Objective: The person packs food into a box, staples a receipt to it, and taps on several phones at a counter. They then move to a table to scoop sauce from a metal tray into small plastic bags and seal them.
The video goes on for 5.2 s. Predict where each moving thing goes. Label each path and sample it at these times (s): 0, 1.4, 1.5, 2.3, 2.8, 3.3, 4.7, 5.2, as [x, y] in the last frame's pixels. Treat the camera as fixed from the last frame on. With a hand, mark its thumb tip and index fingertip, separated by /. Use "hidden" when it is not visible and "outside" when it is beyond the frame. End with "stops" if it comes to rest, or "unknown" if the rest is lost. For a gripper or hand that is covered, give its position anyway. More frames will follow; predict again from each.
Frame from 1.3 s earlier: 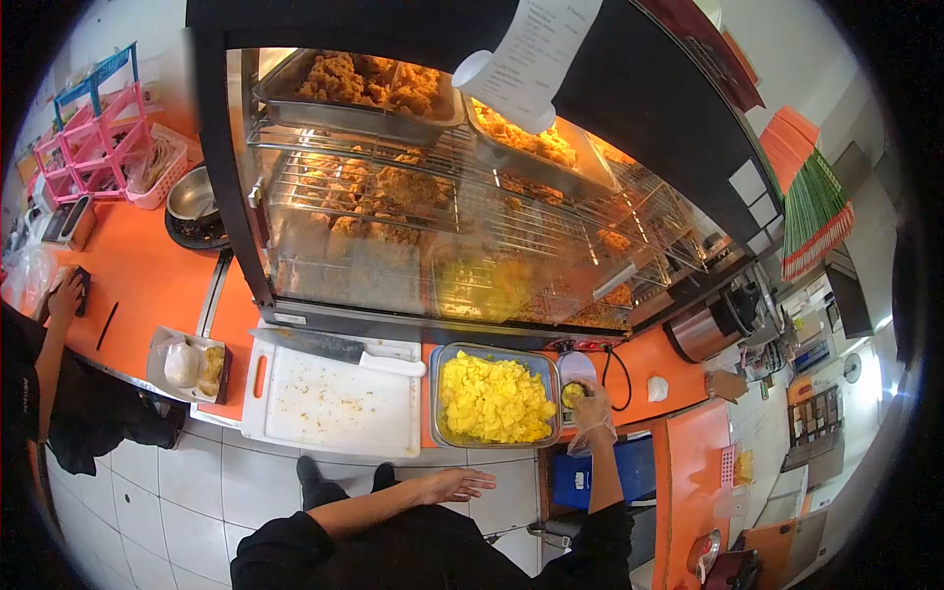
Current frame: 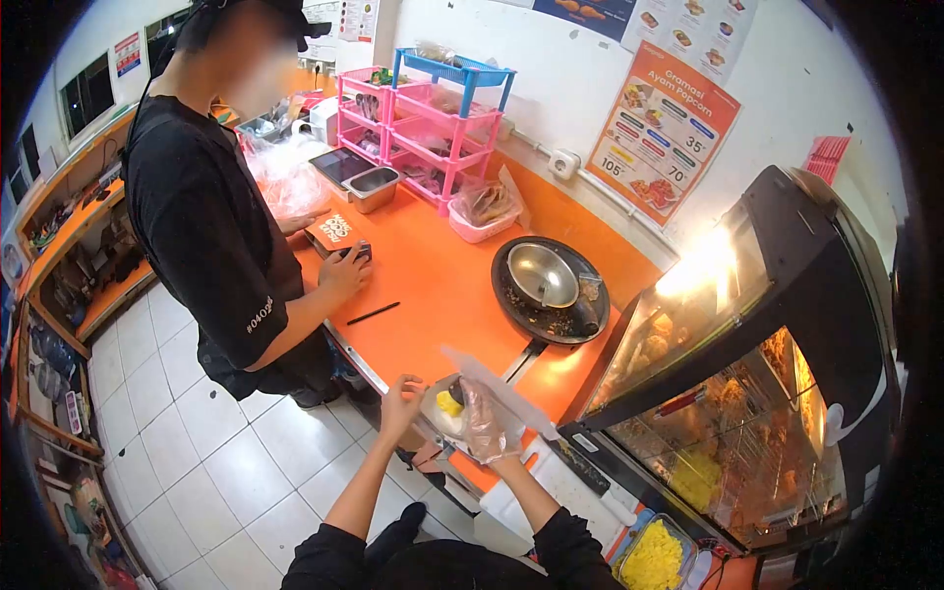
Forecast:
small black portion cup: [451, 398] [675, 564] [671, 561] [689, 560] [558, 495] [457, 391] [683, 556] [683, 556]
left hand: [422, 392]/[417, 382] outside/[644, 583] outside/[642, 587] outside/[643, 582] [528, 538]/[536, 529] [410, 513]/[412, 505] [683, 558]/[682, 555] [668, 548]/[665, 546]
right hand: [470, 405]/[465, 381] [678, 570]/[694, 551] [675, 573]/[688, 553] [687, 568]/[699, 552] [586, 512]/[574, 485] [469, 411]/[465, 382] [717, 578]/[698, 569] [710, 575]/[693, 569]

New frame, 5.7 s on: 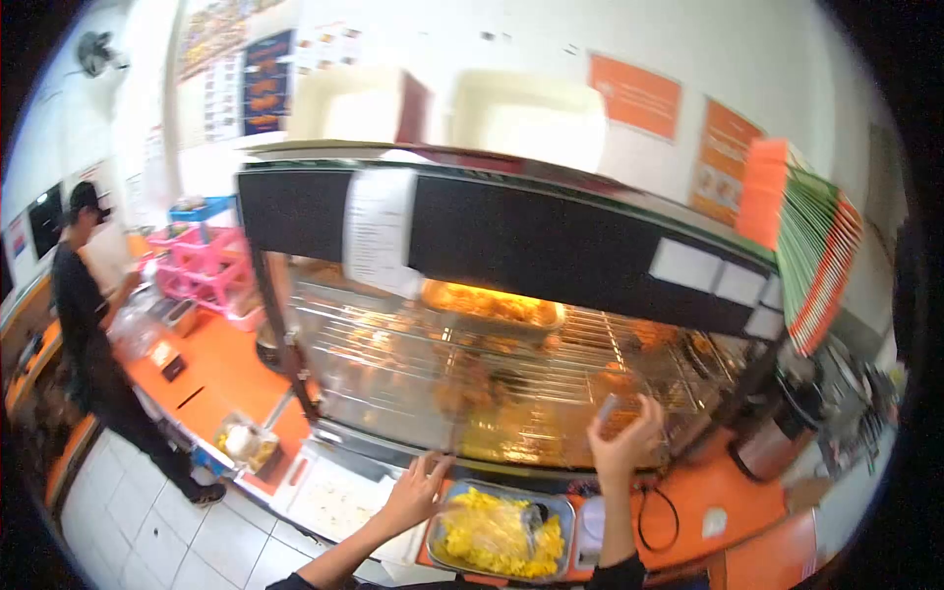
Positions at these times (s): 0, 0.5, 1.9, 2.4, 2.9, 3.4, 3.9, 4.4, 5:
orange Mang Katsu takeaway box: [246, 442] [246, 442] [246, 442] [253, 446] [263, 449] [253, 408] [265, 399] [266, 402] [253, 398]
long white paper receipt: [381, 229] [382, 232] [218, 403] [156, 396] [208, 425] [213, 402] [216, 405] [220, 407] [215, 415]
sliding glass door of food warmer: [516, 386] [589, 375] [477, 373] [477, 373] hidden hidden hidden hidden hidden
left hand: [458, 503]/[453, 459] [362, 265]/[340, 219] [205, 439]/[207, 396] [169, 423]/[151, 385] [209, 433]/[210, 404] [206, 421]/[216, 385] [199, 427]/[222, 389] [213, 411]/[219, 408] [208, 420]/[213, 404]
right hand: [607, 418]/[645, 396] [698, 419]/[741, 415] [222, 412]/[225, 375] [279, 459]/[291, 459] [291, 433]/[297, 438] [280, 401]/[283, 407] [293, 402]/[292, 410] [294, 405]/[299, 403] [275, 396]/[284, 395]

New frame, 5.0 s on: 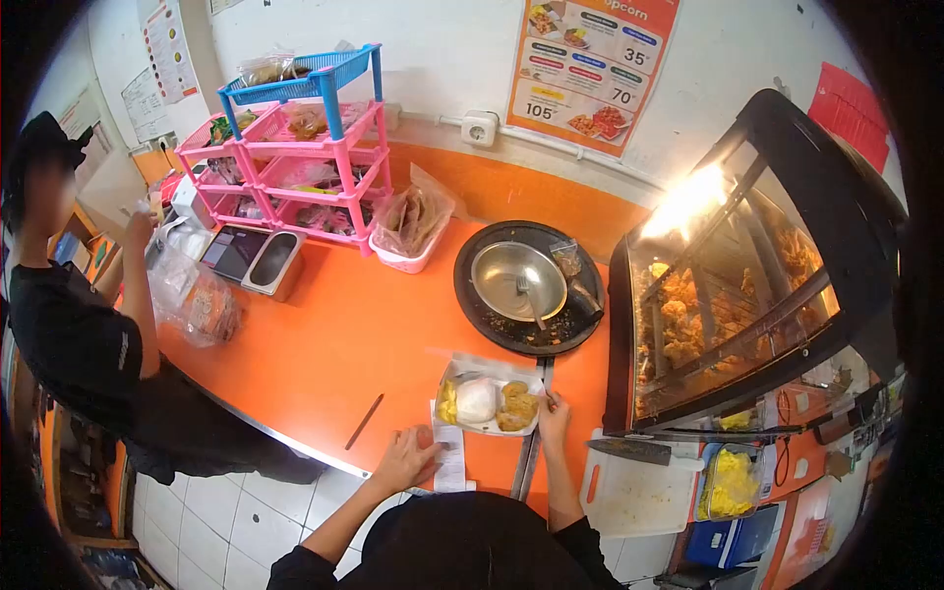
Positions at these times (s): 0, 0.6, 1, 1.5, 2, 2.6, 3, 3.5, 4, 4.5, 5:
orange Mang Katsu takeaway box: [491, 400] [496, 396] [495, 401] [483, 409] [476, 418] [464, 419] [401, 393] stops
long white paper receipt: [448, 451] [448, 451] [448, 451] [448, 451] [448, 451] [448, 451] [448, 451] [424, 428] [434, 437] [435, 442] [388, 419]
black pen: [364, 420] [364, 420] [364, 420] [364, 420] [364, 420] [364, 420] [355, 421] [457, 443] [472, 464] [498, 471] [531, 425]
left hand: [437, 466]/[444, 441] [476, 360]/[480, 351] [443, 374]/[453, 359] [453, 383]/[448, 374] [448, 432]/[465, 393] [444, 433]/[457, 405] [357, 439]/[347, 420] [429, 471]/[433, 460] [436, 485]/[432, 473] [437, 478]/[429, 467] [419, 467]/[416, 455]
right hand: [536, 394]/[540, 386] [525, 358]/[528, 356] [543, 387]/[536, 369] [530, 397]/[533, 380] [508, 443]/[518, 397] [503, 443]/[485, 423] [455, 418]/[445, 394] [445, 423]/[444, 457] [458, 448]/[466, 477] [481, 460]/[484, 468] [525, 460]/[518, 431]

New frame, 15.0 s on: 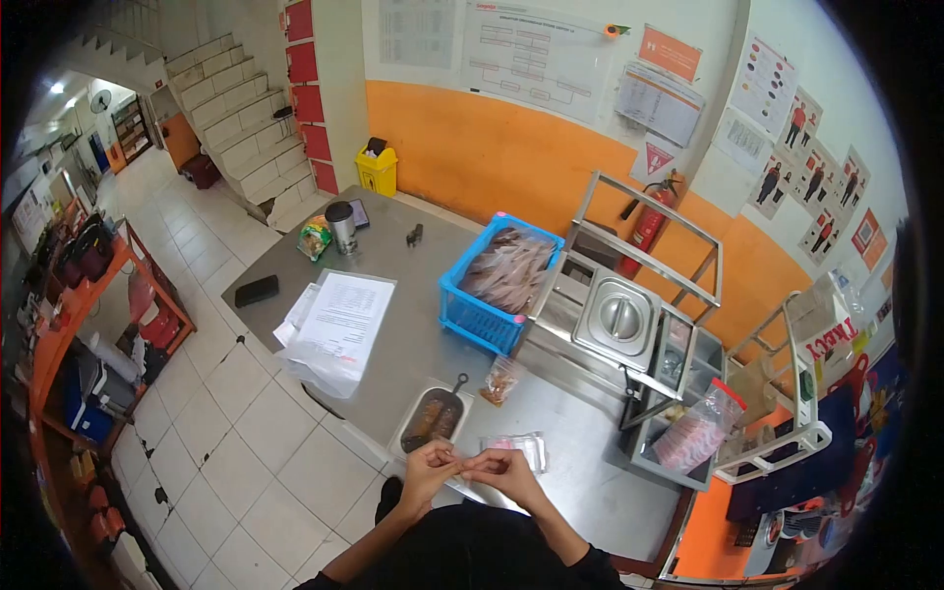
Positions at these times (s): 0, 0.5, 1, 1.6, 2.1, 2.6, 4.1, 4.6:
single small clear zip bag: [459, 466] [420, 440] [416, 425] [363, 434] [363, 448] [366, 460] [388, 474] [386, 474]
black sauce spoon: [441, 409] [441, 409] [441, 409] [438, 416] [417, 440] [419, 452] [437, 444] [456, 442]
left hand: [464, 462]/[457, 452] [419, 449]/[421, 438] [406, 437]/[406, 430] [368, 446]/[365, 437] [368, 463]/[363, 455] [370, 471]/[366, 453] [391, 489]/[396, 458] [392, 488]/[397, 458]
right hand: [466, 475]/[465, 466] [416, 455]/[427, 456] [425, 438]/[440, 440] [447, 392]/[455, 390] [430, 450]/[425, 444] [428, 469]/[420, 461] [453, 453]/[448, 445] [482, 425]/[476, 434]

